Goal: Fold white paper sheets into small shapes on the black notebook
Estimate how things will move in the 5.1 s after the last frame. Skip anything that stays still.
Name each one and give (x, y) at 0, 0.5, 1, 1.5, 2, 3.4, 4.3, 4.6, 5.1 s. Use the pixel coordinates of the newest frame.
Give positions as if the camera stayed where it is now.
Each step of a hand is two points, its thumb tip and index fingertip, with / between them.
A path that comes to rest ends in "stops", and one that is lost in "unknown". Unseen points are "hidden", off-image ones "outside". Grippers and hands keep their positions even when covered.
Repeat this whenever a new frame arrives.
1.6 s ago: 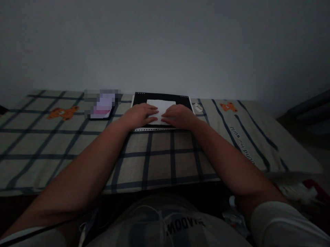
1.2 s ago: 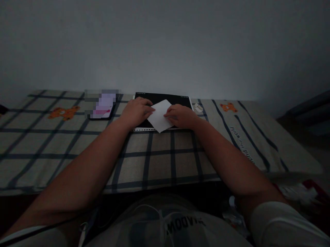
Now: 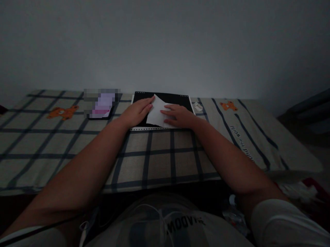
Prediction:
left hand: (152, 105)/(154, 98) (151, 104)/(155, 97) (159, 110)/(163, 101) (158, 113)/(162, 105) (161, 117)/(162, 113) (159, 121)/(163, 110) stops

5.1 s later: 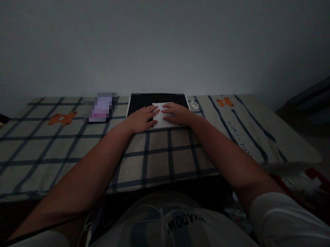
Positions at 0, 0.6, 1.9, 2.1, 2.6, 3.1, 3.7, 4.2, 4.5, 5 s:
left hand: (157, 122)/(159, 110) (156, 122)/(159, 111) (157, 122)/(160, 111) (157, 122)/(160, 111) (156, 117)/(160, 108) (154, 115)/(156, 113) (155, 123)/(156, 113) (155, 127)/(155, 112) (156, 120)/(156, 114) (154, 115)/(155, 114)

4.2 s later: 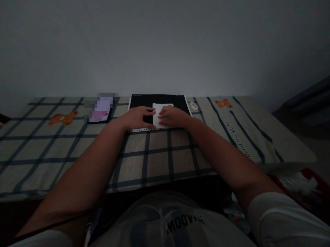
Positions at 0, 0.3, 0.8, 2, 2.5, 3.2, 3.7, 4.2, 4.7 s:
left hand: (155, 128)/(155, 113) (155, 121)/(156, 114) (154, 115)/(155, 115) (154, 116)/(154, 115) (154, 116)/(154, 110) (153, 116)/(154, 106) (153, 108)/(154, 109) (154, 115)/(154, 107) (155, 128)/(154, 105)

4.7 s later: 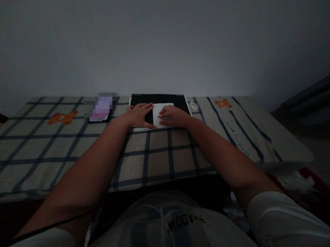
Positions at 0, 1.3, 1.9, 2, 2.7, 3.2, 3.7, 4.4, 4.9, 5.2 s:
white paper sheet: (160, 116) (158, 120) (157, 121) (157, 122) (158, 121) (157, 119) stops
left hand: (155, 127)/(154, 105) (152, 114)/(153, 114) (151, 113)/(152, 113) (150, 112)/(151, 112) (156, 116)/(155, 113) (157, 121)/(158, 109) (156, 122)/(159, 110) (158, 119)/(159, 109) (161, 117)/(160, 111) (161, 118)/(160, 110)
right hand: (160, 123)/(158, 120) (164, 119)/(162, 119) (163, 119)/(160, 121) (163, 120)/(160, 121) (162, 119)/(159, 115) (163, 121)/(159, 111) (164, 121)/(157, 112) (163, 120)/(156, 111) (166, 116)/(164, 117) (167, 116)/(165, 119)

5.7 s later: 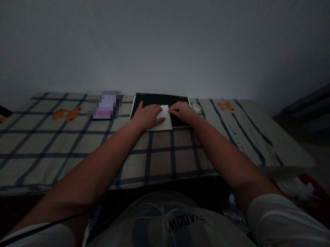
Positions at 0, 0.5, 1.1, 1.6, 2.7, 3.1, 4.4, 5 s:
right hand: (169, 112)/(166, 114) (168, 109)/(166, 111) (168, 110)/(166, 111) (168, 115)/(166, 113) (164, 120)/(161, 118) (166, 123)/(161, 119) (162, 120)/(157, 112) (161, 120)/(157, 112)

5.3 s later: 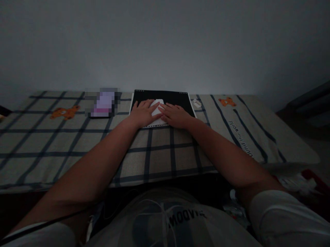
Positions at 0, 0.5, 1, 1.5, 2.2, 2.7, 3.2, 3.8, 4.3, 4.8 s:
left hand: (161, 114)/(159, 103) (162, 114)/(159, 102) (162, 114)/(159, 102) (162, 114)/(159, 102) (162, 114)/(159, 102) (163, 114)/(159, 103) (163, 114)/(159, 103) (162, 114)/(157, 102) (162, 113)/(157, 101) (156, 109)/(155, 104)
right hand: (161, 117)/(156, 109) (165, 111)/(161, 109) (167, 118)/(161, 111) (168, 123)/(161, 112) (166, 109)/(163, 108) (165, 105)/(163, 103) (166, 109)/(163, 106) (163, 106)/(163, 104) (165, 115)/(163, 110) (164, 116)/(160, 113)

